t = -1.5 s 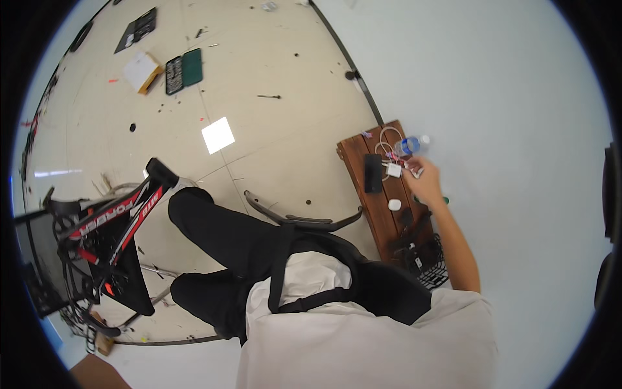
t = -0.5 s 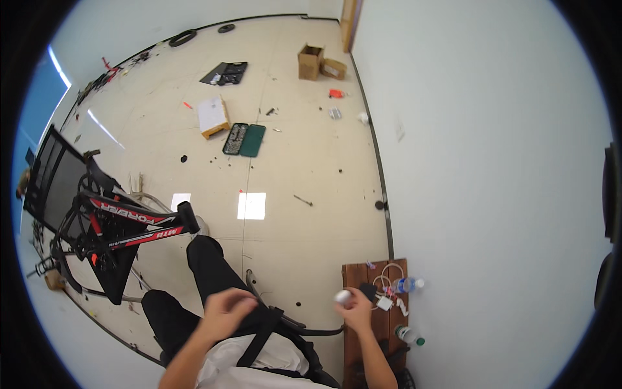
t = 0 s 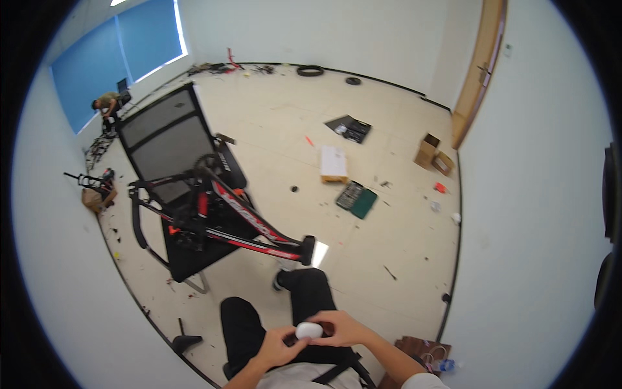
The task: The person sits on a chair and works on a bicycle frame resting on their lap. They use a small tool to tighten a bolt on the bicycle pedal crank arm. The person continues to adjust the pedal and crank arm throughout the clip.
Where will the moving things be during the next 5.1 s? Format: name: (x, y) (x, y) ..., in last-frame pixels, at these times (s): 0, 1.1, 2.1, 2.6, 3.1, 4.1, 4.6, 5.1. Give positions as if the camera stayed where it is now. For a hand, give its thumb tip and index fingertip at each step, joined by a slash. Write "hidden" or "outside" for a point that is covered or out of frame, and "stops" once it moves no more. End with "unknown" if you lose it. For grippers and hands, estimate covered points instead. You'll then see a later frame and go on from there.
white earbud charging case: (309, 331) (287, 298) (400, 358) outside outside hidden hidden hidden
black bicycle brake caliper: hidden hidden hidden hidden hidden (188, 243) (191, 245) (176, 255)
left hand: (308, 340)/(304, 335) (270, 308)/(275, 299) unknown
right hand: (313, 340)/(309, 325) (297, 307)/(297, 298) (399, 359)/(400, 360) outside outside (260, 241)/(262, 239) (225, 221)/(229, 217) (211, 234)/(211, 231)

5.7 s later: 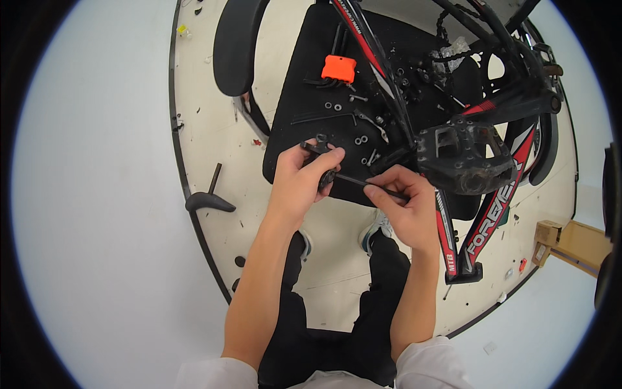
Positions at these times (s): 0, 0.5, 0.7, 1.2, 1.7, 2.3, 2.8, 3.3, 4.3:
black bicycle brake caliper: (322, 163) (319, 154) (319, 152) (318, 163) (330, 153) (354, 156) (361, 162) (343, 153) (360, 162)
long black hex key: (367, 185) (358, 177) (358, 179) (356, 187) (380, 166) (384, 166) (387, 164) (381, 166) (395, 166)
left hand: (340, 150)/(334, 157) (345, 147)/(337, 152) (344, 156)/(333, 161) (337, 161)/(328, 178) (357, 155)/(349, 160) (375, 152)/(375, 157) (372, 153)/(379, 168) (362, 160)/(362, 161) (382, 166)/(373, 163)
right hand: (371, 189)/(373, 186) (370, 186)/(373, 187) (365, 185)/(368, 185) (356, 193)/(361, 189) (393, 157)/(389, 158) (407, 159)/(398, 149) (402, 164)/(397, 152) (407, 160)/(396, 147) (461, 160)/(443, 137)

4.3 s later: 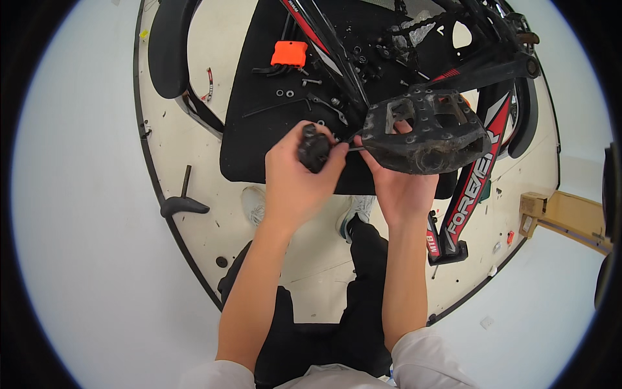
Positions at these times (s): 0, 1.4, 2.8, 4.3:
black bicycle brake caliper: (314, 149) (343, 167) (352, 175) (335, 156)
long black hex key: (357, 149) hidden (383, 182) hidden
left hand: (341, 150)/(330, 148) (377, 164)/(369, 154) (383, 170)/(376, 168) (375, 156)/(365, 150)
right hand: (430, 137)/(408, 114) (455, 148)/(445, 126) (460, 141)/(450, 153) (455, 138)/(430, 122)

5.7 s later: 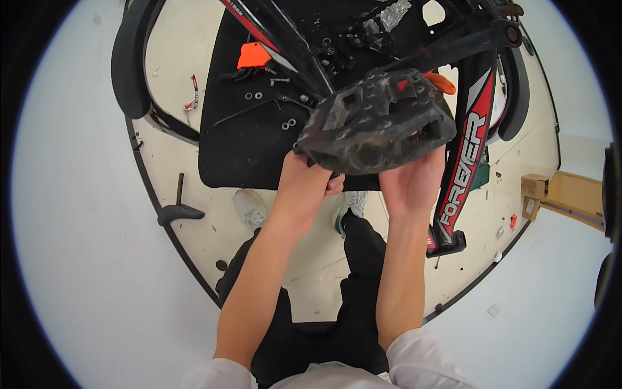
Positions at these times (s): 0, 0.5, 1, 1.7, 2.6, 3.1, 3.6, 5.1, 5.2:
black bicycle brake caliper: (316, 165) (328, 177) (328, 173) (352, 175) (340, 182) hidden hidden (344, 178) (355, 179)
long black hex key: hidden hidden (364, 152) (396, 159) (391, 164) (412, 147) (428, 134) (432, 127) (400, 149)
left hand: (342, 156)/(338, 158) (348, 158)/(346, 157) (346, 158)/(338, 157) (371, 165)/(364, 166) (355, 162)/(353, 161) (360, 151)/(357, 143) (364, 157)/(357, 157) (362, 149)/(358, 150) (369, 154)/(364, 156)
right hand: (439, 117)/(416, 106) (438, 127)/(423, 120) (430, 127)/(408, 108) (448, 132)/(432, 111) (457, 135)/(454, 156) (435, 124)/(414, 105) (446, 122)/(427, 110) (458, 123)/(442, 102) (457, 122)/(440, 103)

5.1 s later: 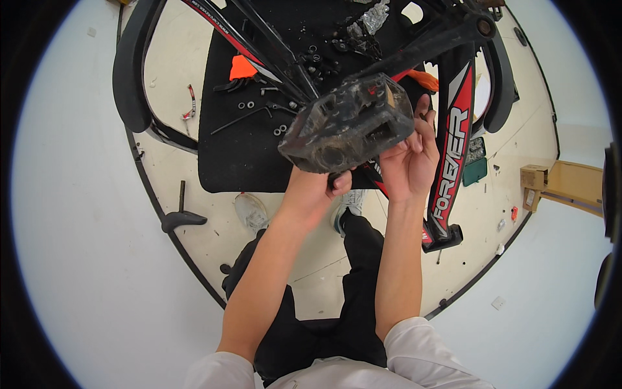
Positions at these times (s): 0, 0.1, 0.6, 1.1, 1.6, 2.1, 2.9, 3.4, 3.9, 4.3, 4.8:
black bicycle brake caliper: (333, 178) (344, 178) (351, 164) (355, 183) (341, 179) (356, 182) (336, 165) (334, 168) (315, 169) (325, 171) (313, 159)
long black hex key: (416, 124) (387, 148) (402, 146) (414, 160) (400, 155) (402, 159) (380, 134) (377, 134) (367, 131) (371, 146) (376, 147)
left hand: (348, 150)/(346, 151) (356, 154)/(352, 156) (370, 153)/(366, 156) (367, 161)/(369, 169) (352, 159)/(352, 167) (368, 162)/(370, 170) (339, 148)/(338, 155) (340, 148)/(340, 156) (325, 147)/(319, 155) (334, 152)/(330, 157) (338, 152)/(335, 154)
right hand: (442, 119)/(424, 99) (442, 117)/(424, 100) (454, 122)/(450, 112) (468, 138)/(452, 125) (463, 130)/(439, 121) (457, 131)/(445, 110) (417, 115)/(420, 133) (411, 113)/(415, 121) (411, 116)/(399, 107) (411, 112)/(399, 121) (415, 118)/(398, 113)

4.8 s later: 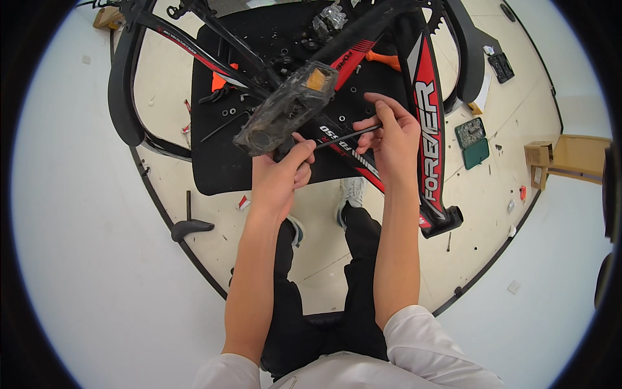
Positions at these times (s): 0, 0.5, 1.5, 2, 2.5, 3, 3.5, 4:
black bicycle brake caliper: (288, 153) (297, 162) (310, 158) (306, 160) (300, 158) (302, 160) (300, 155) (307, 160)
long black hex key: (350, 135) (349, 125) (359, 133) (356, 127) (346, 123) (343, 126) (355, 134) (355, 127)
right hand: (384, 101)/(368, 99) (392, 97)/(382, 107) (389, 98)/(390, 105) (402, 101)/(385, 86) (393, 103)/(389, 107) (386, 98)/(372, 93) (384, 98)/(373, 92) (398, 101)/(383, 96)

